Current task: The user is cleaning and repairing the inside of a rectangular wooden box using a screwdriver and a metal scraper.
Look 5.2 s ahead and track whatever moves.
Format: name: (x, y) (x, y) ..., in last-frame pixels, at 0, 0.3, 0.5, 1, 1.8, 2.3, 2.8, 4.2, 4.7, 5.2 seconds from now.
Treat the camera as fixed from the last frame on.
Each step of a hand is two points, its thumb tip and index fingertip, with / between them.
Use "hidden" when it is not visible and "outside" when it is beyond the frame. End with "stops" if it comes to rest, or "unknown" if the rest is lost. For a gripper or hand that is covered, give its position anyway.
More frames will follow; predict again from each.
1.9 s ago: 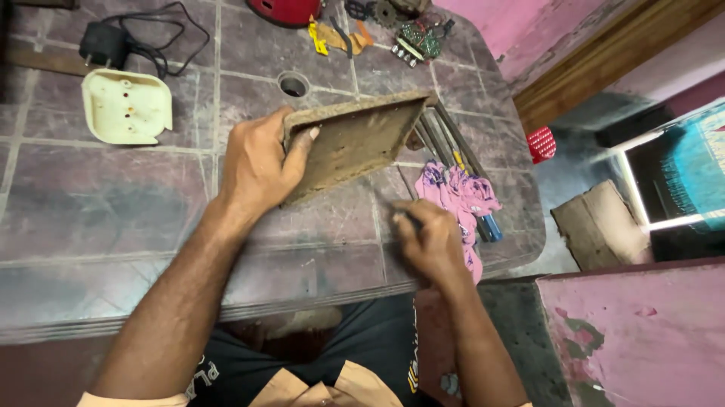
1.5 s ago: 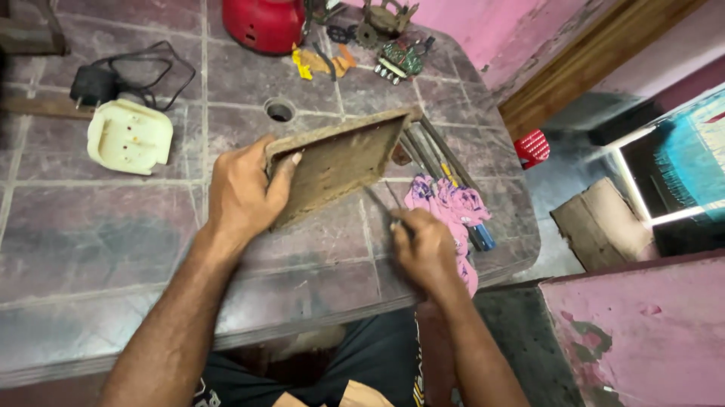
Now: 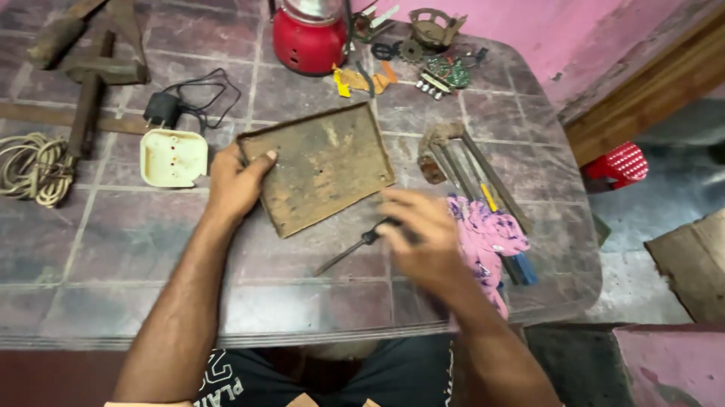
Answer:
rusty rectangular tray: (318, 167) (317, 166) (321, 164) (325, 165) (325, 170) (330, 169) (339, 170) (348, 169) (346, 171) (341, 169)
black-handled screwdriver: (362, 241) (366, 240) (366, 240) (366, 240) (366, 240) (366, 240) (366, 240) (332, 319) hidden hidden
left hand: (269, 153)/(268, 141) (269, 152)/(271, 144) (273, 154)/(273, 145) (272, 155)/(269, 150) (276, 161)/(275, 152) (280, 160)/(275, 150) (292, 161)/(287, 142) (299, 165)/(292, 158) (300, 165)/(294, 156) (294, 166)/(287, 155)
right hand: (381, 227)/(383, 209) (475, 295)/(480, 278) (520, 307)/(527, 290) (471, 288)/(476, 275) (487, 372)/(501, 330) (425, 274)/(429, 247) (387, 246)/(372, 222) (401, 357)/(387, 313) unknown

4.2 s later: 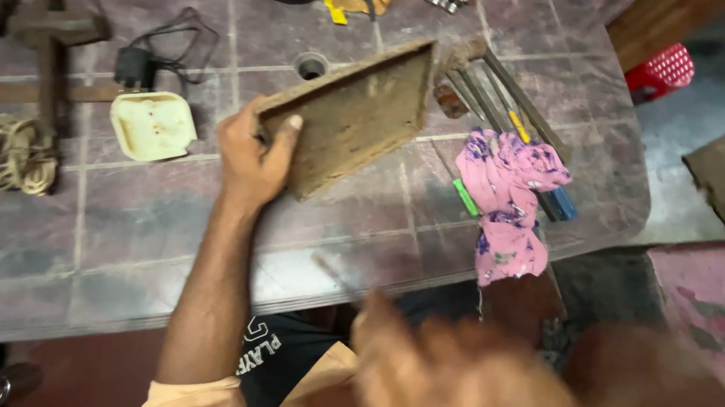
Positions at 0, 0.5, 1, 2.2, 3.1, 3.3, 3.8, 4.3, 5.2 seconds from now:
black-handled screwdriver: (351, 294) hidden hidden (388, 214) (416, 202) (428, 189) (446, 180) (448, 178) (375, 226)
left hand: (293, 118)/(284, 110) (294, 119)/(286, 108) (288, 121)/(278, 107) (305, 128)/(297, 119) (310, 122)/(300, 120) (311, 123)/(301, 121) (309, 123)/(299, 123) (305, 127)/(294, 124) (301, 125)/(291, 117)

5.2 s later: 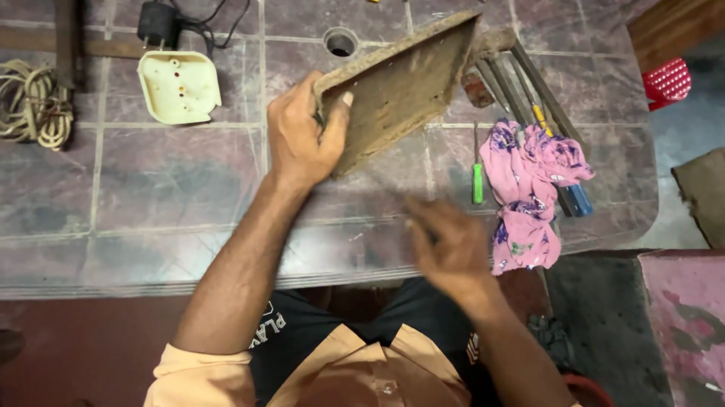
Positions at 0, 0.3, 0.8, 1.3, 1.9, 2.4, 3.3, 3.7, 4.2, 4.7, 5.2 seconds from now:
black-handled screwdriver: (406, 208) (418, 194) (421, 192) (417, 197) (389, 212) (393, 213) (397, 195) (382, 213) (418, 188) (428, 184) (441, 169)
right hand: (414, 217)/(409, 198) (418, 214)/(416, 205) (421, 217)/(420, 198) (419, 219)/(415, 205) (406, 220)/(404, 200) (412, 221)/(409, 202) (399, 219)/(397, 199) (402, 219)/(400, 202) (433, 196)/(434, 176) (442, 190)/(441, 170) (454, 178)/(457, 158)

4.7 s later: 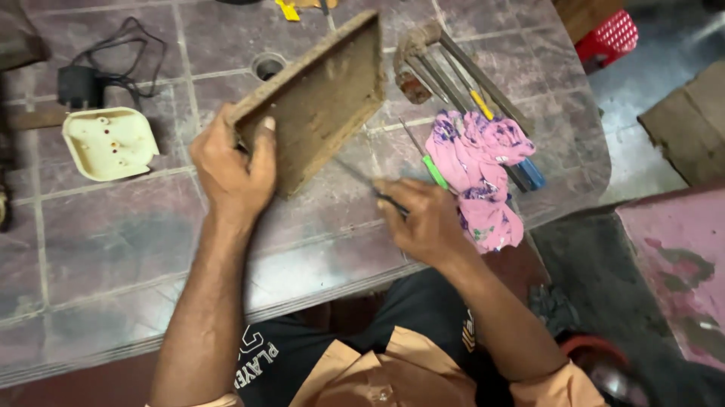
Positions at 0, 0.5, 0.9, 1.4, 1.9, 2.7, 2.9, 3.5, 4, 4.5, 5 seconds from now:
rusty rectangular tray: (314, 104) (316, 102) (316, 105) (315, 104) (316, 105) (297, 103) (249, 95) (244, 100) (256, 96) (268, 95) (266, 95)
black-handled screwdriver: (375, 189) (384, 171) (395, 154) (398, 154) (413, 144) (382, 175) (360, 190) (335, 224) (338, 220) (351, 187) (357, 171)
left hand: (265, 121)/(253, 119) (266, 121)/(254, 123) (264, 123)/(253, 117) (263, 121)/(251, 117) (264, 121)/(251, 119) (261, 162)/(254, 147) (161, 94)/(191, 118) (224, 127)/(184, 101) (242, 132)/(236, 126) (250, 135)/(243, 132) (251, 136)/(245, 129)
right hand: (389, 192)/(384, 172) (399, 176)/(397, 157) (400, 173)/(398, 155) (405, 170)/(403, 150) (417, 161)/(416, 143) (393, 189)/(390, 167) (370, 205)/(365, 184) (350, 236)/(339, 216) (355, 220)/(347, 200) (356, 212)/(351, 195) (364, 197)/(358, 181)

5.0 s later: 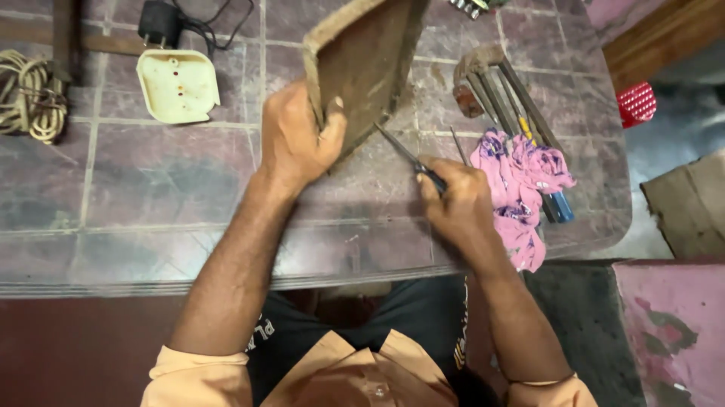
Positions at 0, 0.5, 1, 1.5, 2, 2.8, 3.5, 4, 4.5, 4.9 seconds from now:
black-handled screwdriver: (415, 163) (416, 161) (413, 178) (418, 169) (401, 169) (389, 179) (407, 173) (395, 181) (401, 179) (414, 179)
right hand: (415, 189)/(413, 172) (415, 187)/(414, 168) (416, 191)/(414, 171) (423, 186)/(420, 168) (427, 189)/(415, 167) (413, 202)/(405, 168) (412, 191)/(408, 172) (409, 201)/(401, 182) (413, 198)/(411, 185) (421, 198)/(418, 183)

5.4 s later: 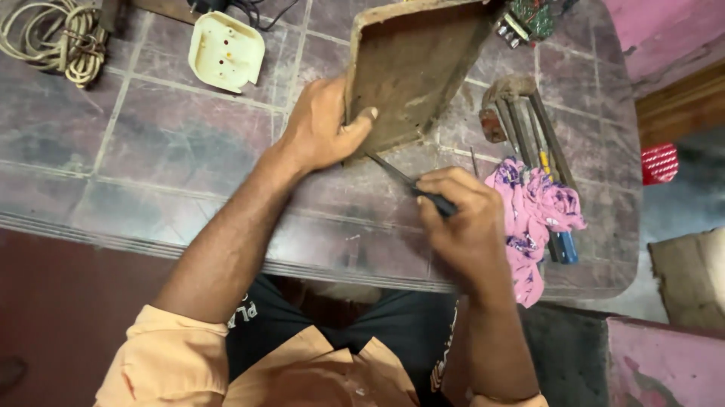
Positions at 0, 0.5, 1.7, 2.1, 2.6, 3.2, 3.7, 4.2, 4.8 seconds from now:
rusty rectangular tray: (415, 72) (423, 68) (422, 63) (423, 61) (413, 60) (419, 63) (425, 60) stops
black-handled screwdriver: (413, 184) (393, 198) (388, 194) (389, 189) (397, 191) (389, 183) (377, 178) (381, 188) (373, 188)
left hand: (372, 113)/(371, 79) (371, 109)/(362, 94) (371, 103)/(362, 86) (370, 103)/(358, 90) (365, 101)/(356, 85) (368, 103)/(359, 88) (368, 102)/(358, 91) (367, 102)/(356, 90) (369, 101)/(360, 86)
right hand: (429, 199)/(427, 184) (405, 221)/(396, 214) (413, 213)/(404, 207) (414, 209)/(405, 204) (417, 210)/(407, 203) (407, 193)/(401, 189) (397, 193)/(391, 189) (399, 199)/(390, 195) (393, 202)/(386, 197)

